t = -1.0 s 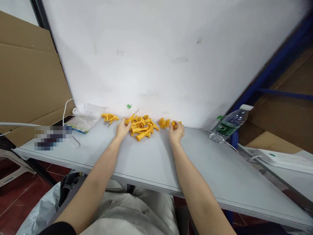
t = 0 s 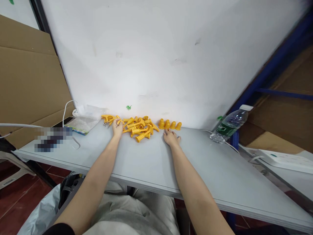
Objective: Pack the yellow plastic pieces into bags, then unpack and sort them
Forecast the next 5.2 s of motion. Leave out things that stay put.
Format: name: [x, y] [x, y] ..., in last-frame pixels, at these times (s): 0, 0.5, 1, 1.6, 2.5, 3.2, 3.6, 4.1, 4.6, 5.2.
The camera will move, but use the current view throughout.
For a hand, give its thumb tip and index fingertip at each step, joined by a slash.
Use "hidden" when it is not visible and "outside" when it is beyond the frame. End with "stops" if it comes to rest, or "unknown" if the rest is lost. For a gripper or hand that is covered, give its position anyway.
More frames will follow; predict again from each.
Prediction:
yellow T-handle corkscrew: [118, 121] [110, 115] [108, 118] [108, 117] [108, 118] [108, 118] [108, 118] hidden hidden hidden
yellow T-handle corkscrew: hidden hidden hidden hidden hidden hidden hidden [148, 119] [137, 127] [135, 125]
yellow plastic sleeve: hidden hidden hidden hidden hidden hidden hidden [153, 124] [143, 127] [142, 124]
left hand: [121, 121]/[121, 120] [114, 121]/[112, 114] [116, 122]/[114, 117] [112, 122]/[115, 117] [136, 132]/[138, 132] [139, 132]/[140, 132] [139, 132]/[141, 132] [141, 130]/[141, 119] [138, 129]/[140, 124] [135, 127]/[137, 122]
right hand: [165, 133]/[165, 129] [165, 133]/[164, 129] [165, 133]/[163, 130] [166, 132]/[164, 130] [146, 129]/[150, 135] [148, 128]/[151, 133] [146, 130]/[150, 134] [149, 123]/[149, 123] [144, 127]/[141, 126] [147, 127]/[144, 126]

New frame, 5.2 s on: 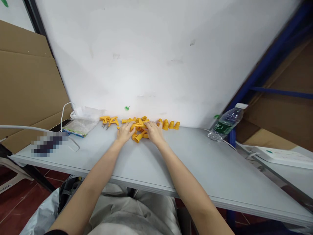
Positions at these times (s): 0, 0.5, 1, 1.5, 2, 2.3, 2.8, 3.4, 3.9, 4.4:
yellow T-handle corkscrew: [134, 126] [133, 128] [134, 129] [133, 130] [132, 128] [132, 129] [129, 127] [118, 123] [105, 112] [107, 119]
yellow plastic sleeve: [141, 125] [140, 127] [141, 129] [141, 129] [141, 127] [141, 128] [166, 123] [173, 129] stops
left hand: [134, 127]/[135, 122] [134, 130]/[135, 126] [134, 130]/[136, 126] [134, 131]/[135, 126] [134, 130]/[135, 125] [134, 130]/[134, 125] [130, 128]/[130, 125] [122, 124]/[122, 121] [112, 115]/[107, 110] [112, 123]/[113, 119]
right hand: [146, 127]/[143, 126] [147, 127]/[143, 127] [146, 129]/[142, 128] [146, 130]/[142, 128] [146, 128]/[143, 126] [147, 129]/[144, 126] [163, 123]/[164, 120] [172, 132]/[173, 130] [169, 134]/[169, 131] [169, 134]/[169, 132]

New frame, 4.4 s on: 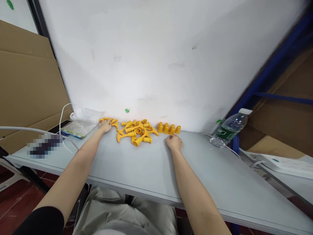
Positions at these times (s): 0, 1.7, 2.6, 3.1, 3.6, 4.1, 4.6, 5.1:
yellow T-handle corkscrew: hidden hidden hidden hidden [136, 130] [130, 129] stops
right hand: [170, 138]/[169, 136] [170, 138]/[170, 136] [170, 138]/[170, 137] [166, 133]/[163, 133] [146, 135]/[144, 134] [141, 134]/[140, 127] [143, 131]/[141, 128] [144, 132]/[141, 130]

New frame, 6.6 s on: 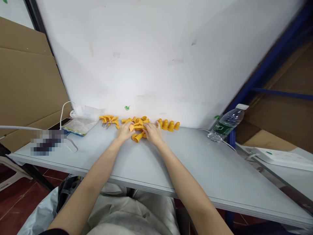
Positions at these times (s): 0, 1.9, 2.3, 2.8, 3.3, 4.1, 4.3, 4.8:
yellow T-handle corkscrew: [132, 128] [119, 121] [114, 117] [109, 116] [110, 118] hidden hidden hidden
yellow plastic sleeve: [140, 127] [177, 128] stops
yellow T-handle corkscrew: hidden hidden hidden [120, 128] [120, 128] [121, 119] [125, 122] [131, 126]
yellow plastic sleeve: hidden hidden hidden [127, 121] [127, 121] [128, 114] [134, 117] [139, 125]
left hand: [132, 130]/[134, 124] [129, 123]/[120, 116] [123, 122]/[118, 114] [111, 123]/[112, 117] [113, 121]/[114, 121] [122, 121]/[122, 120] [127, 122]/[127, 121] [134, 128]/[134, 122]
right hand: [145, 129]/[142, 126] [174, 134]/[172, 131] [174, 134]/[172, 132] [174, 134]/[172, 132] [173, 135]/[172, 132] [174, 129]/[173, 126] [161, 124]/[161, 118] [143, 128]/[141, 124]

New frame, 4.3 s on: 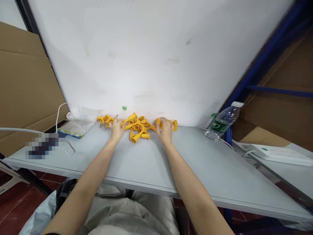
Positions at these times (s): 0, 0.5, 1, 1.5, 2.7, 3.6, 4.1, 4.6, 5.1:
yellow T-handle corkscrew: [123, 123] [129, 126] [130, 129] [130, 129] [130, 129] [122, 122] [114, 123] [111, 120] [112, 118]
yellow plastic sleeve: [132, 117] [137, 125] [139, 127] [139, 128] [138, 128] [162, 125] [167, 129] [161, 128] [160, 127]
left hand: [124, 122]/[124, 121] [131, 128]/[132, 123] [131, 130]/[134, 123] [132, 132]/[134, 125] [131, 132]/[133, 126] [124, 124]/[123, 124] [122, 123]/[116, 119] [116, 122]/[112, 115] [115, 125]/[117, 119]
right hand: [158, 124]/[159, 118] [141, 128]/[138, 124] [144, 128]/[141, 126] [144, 128]/[140, 128] [143, 128]/[140, 127] [158, 124]/[160, 124] [166, 127]/[167, 128] [160, 130]/[160, 132] [159, 131]/[158, 131]

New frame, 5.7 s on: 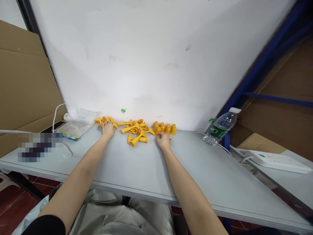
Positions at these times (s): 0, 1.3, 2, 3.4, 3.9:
yellow T-handle corkscrew: hidden [123, 105] [130, 124] [129, 130] [130, 131]
yellow plastic sleeve: hidden [125, 116] [138, 128] [137, 130] [138, 132]
left hand: [113, 128]/[112, 122] [129, 117]/[125, 115] [128, 126]/[127, 119] [129, 132]/[131, 126] [132, 134]/[132, 130]
right hand: [159, 136]/[157, 135] [150, 128]/[148, 126] [143, 131]/[140, 127] [141, 132]/[137, 128] [143, 131]/[140, 131]

